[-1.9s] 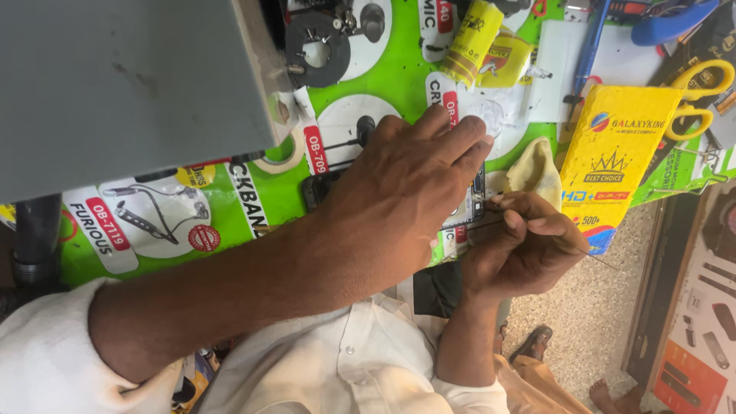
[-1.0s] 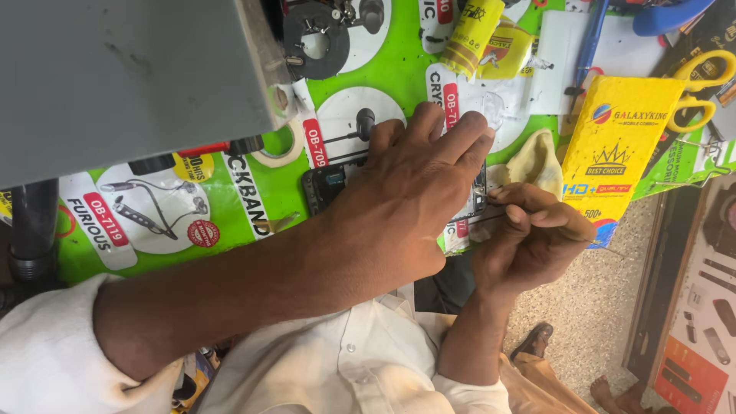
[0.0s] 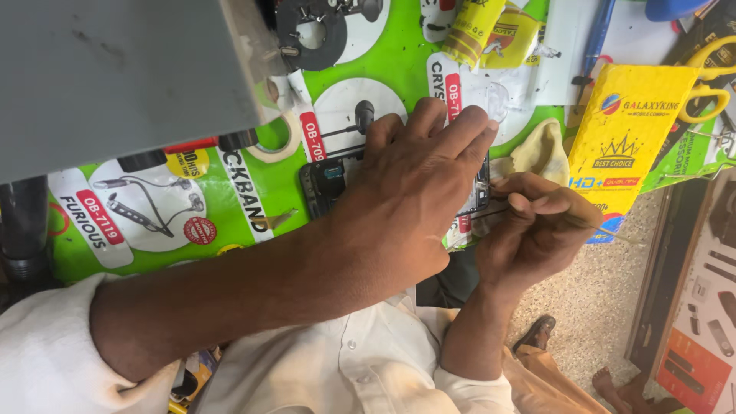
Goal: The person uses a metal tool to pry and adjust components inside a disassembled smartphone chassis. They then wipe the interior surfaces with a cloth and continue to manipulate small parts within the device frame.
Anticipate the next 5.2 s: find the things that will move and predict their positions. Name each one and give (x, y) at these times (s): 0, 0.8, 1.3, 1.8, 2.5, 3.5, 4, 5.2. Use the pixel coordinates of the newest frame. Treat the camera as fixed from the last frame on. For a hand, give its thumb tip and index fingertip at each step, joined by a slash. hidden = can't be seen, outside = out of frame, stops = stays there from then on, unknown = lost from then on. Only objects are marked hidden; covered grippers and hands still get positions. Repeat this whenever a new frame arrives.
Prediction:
disassembled smartphone chassis: (394, 184) (395, 185) (394, 186) (395, 185) (430, 191) (412, 220) (418, 203) (414, 209)
metal tweezers: (559, 215) (560, 222) (564, 220) (566, 219) (563, 194) (549, 211) (549, 203) (547, 203)
left hand: (424, 226)/(477, 131) (429, 233)/(478, 128) (421, 227)/(474, 133) (426, 230)/(475, 131) (436, 223)/(484, 118) (436, 248)/(446, 151) (436, 235)/(448, 134) (436, 237)/(442, 146)
right hand: (524, 193)/(545, 209) (524, 195)/(541, 212) (528, 197)/(546, 211) (527, 195)/(547, 210) (524, 189)/(641, 199) (514, 189)/(614, 212) (515, 184)/(612, 203) (512, 183)/(597, 206)

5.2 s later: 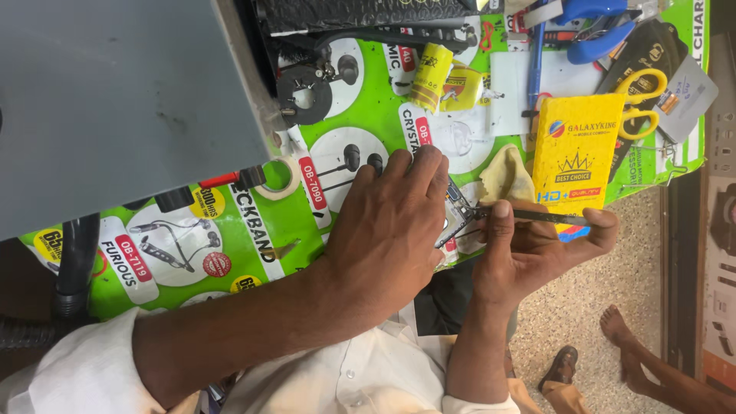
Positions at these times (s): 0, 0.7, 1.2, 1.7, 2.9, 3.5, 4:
disassembled smartphone chassis: (412, 228) (412, 227) (409, 230) (407, 229) (404, 231) (390, 232) (368, 248)
metal tweezers: (535, 216) (532, 213) (535, 217) (529, 214) (527, 217) (528, 218) (615, 109)
left hand: (436, 254)/(431, 171) (435, 244)/(434, 172) (436, 255)/(432, 183) (431, 243)/(430, 192) (426, 244)/(427, 192) (437, 235)/(441, 178) outside/(517, 394)
right hand: (501, 201)/(580, 215) (498, 203)/(575, 209) (499, 204)/(577, 215) (489, 203)/(568, 211) (496, 204)/(573, 215) (503, 207)/(590, 207) (606, 156)/outside

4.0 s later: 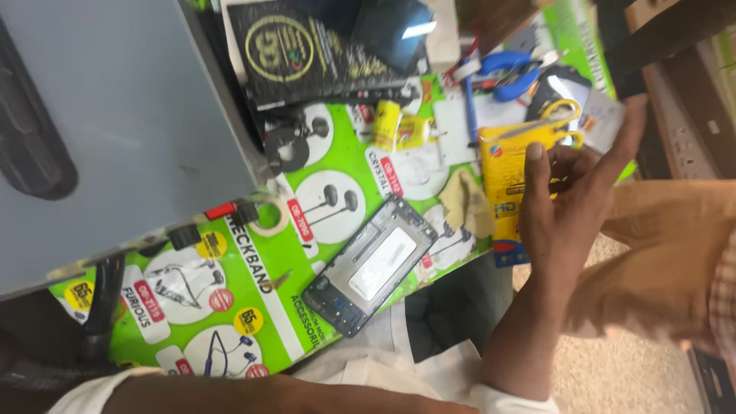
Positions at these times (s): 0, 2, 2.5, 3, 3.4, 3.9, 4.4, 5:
disassembled smartphone chassis: (370, 265) (370, 265) (370, 265) (370, 265) (379, 273) (381, 275) (384, 252) (373, 262)
metal tweezers: (538, 124) hidden hidden (535, 96) stops
pale yellow cloth: (463, 202) hidden hidden hidden (463, 292) (490, 269) (452, 246) (445, 245)
yellow screen protector box: (515, 193) (515, 193) (515, 193) (515, 193) (475, 198) (521, 170) stops

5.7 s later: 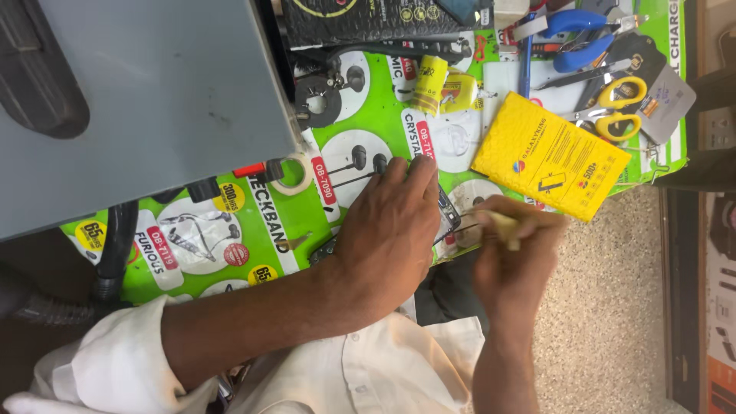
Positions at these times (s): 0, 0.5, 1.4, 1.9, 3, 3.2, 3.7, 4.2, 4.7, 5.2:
disassembled smartphone chassis: (389, 232) (384, 233) (380, 231) (379, 229) (372, 228) (373, 230) (371, 232) (381, 237) (422, 248) (446, 270)
pale yellow cloth: (499, 227) (479, 241) (469, 235) (469, 244) (457, 245) (489, 245) (456, 243) (522, 251) (531, 251) (551, 249)
left hand: (418, 237)/(418, 212) (411, 236)/(416, 209) (417, 223)/(419, 206) (418, 228)/(413, 218) (417, 232)/(417, 226) (408, 237)/(417, 228) (419, 229)/(416, 227) (413, 231)/(412, 222) (497, 220)/(513, 167) (416, 317)/(384, 246)
right hand: (476, 217)/(509, 222) (458, 226)/(494, 231) (443, 237)/(483, 243) (447, 224)/(488, 238) (438, 236)/(479, 235) (459, 225)/(506, 244) (446, 229)/(483, 239) (503, 236)/(547, 259) (508, 246)/(525, 231) (527, 240)/(539, 229)

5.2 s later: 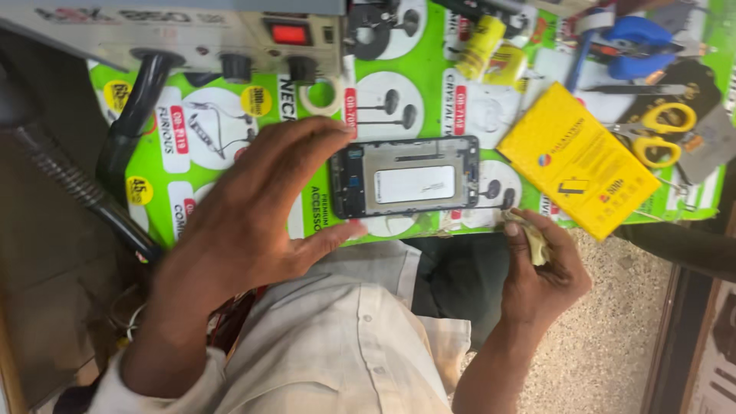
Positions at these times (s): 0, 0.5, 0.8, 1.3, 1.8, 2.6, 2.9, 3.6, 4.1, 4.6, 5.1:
disassembled smartphone chassis: (405, 177) (385, 158) (377, 152) (366, 147) (364, 147) (370, 145) (380, 147) (381, 142) (362, 130) (357, 122) (357, 124)
pale yellow cloth: (530, 239) (488, 214) (476, 214) (445, 208) (444, 216) (519, 235) (492, 227) (430, 208) (412, 175) (365, 182) (386, 183)
left hand: (364, 232)/(348, 129) (342, 220)/(308, 90) (335, 212)/(301, 89) (325, 208)/(299, 120) (323, 207)/(301, 131) (321, 202)/(294, 141) (328, 201)/(298, 143) (330, 198)/(303, 137) (314, 190)/(285, 129) (312, 185)/(275, 133) (310, 188)/(275, 138)
right hand: (508, 225)/(523, 217) (478, 199)/(484, 187) (475, 199)/(472, 190) (432, 200)/(425, 178) (437, 209)/(431, 198) (507, 219)/(504, 212) (454, 222)/(450, 198) (419, 201)/(423, 187) (382, 175)/(387, 150) (373, 162)/(373, 148) (386, 162)/(387, 149)

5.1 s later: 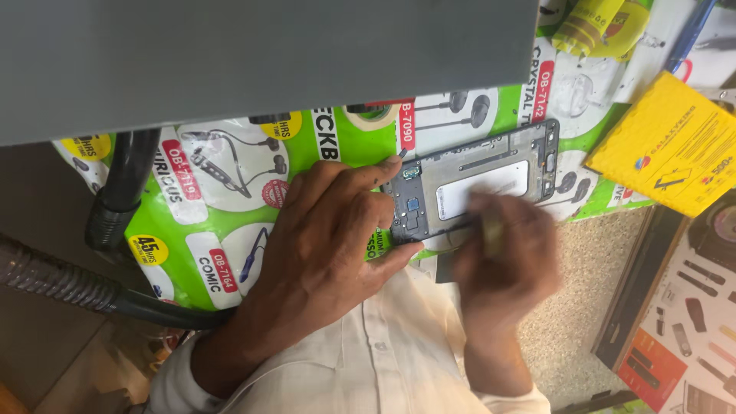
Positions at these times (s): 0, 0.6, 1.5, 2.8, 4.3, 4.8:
disassembled smartphone chassis: (473, 182) (471, 186) (470, 187) (471, 181) (459, 176) (446, 183)
pale yellow cloth: (492, 230) (520, 219) (488, 225) (519, 176) (420, 202) (535, 211)
left hand: (410, 250)/(380, 219) (409, 249)/(379, 218) (408, 254)/(377, 220) (408, 246)/(381, 215) (405, 231)/(380, 176) (413, 249)/(357, 129)
right hand: (485, 201)/(491, 190) (505, 198)/(504, 181) (481, 209)/(482, 187) (481, 172)/(480, 151) (422, 196)/(415, 171) (504, 188)/(497, 170)

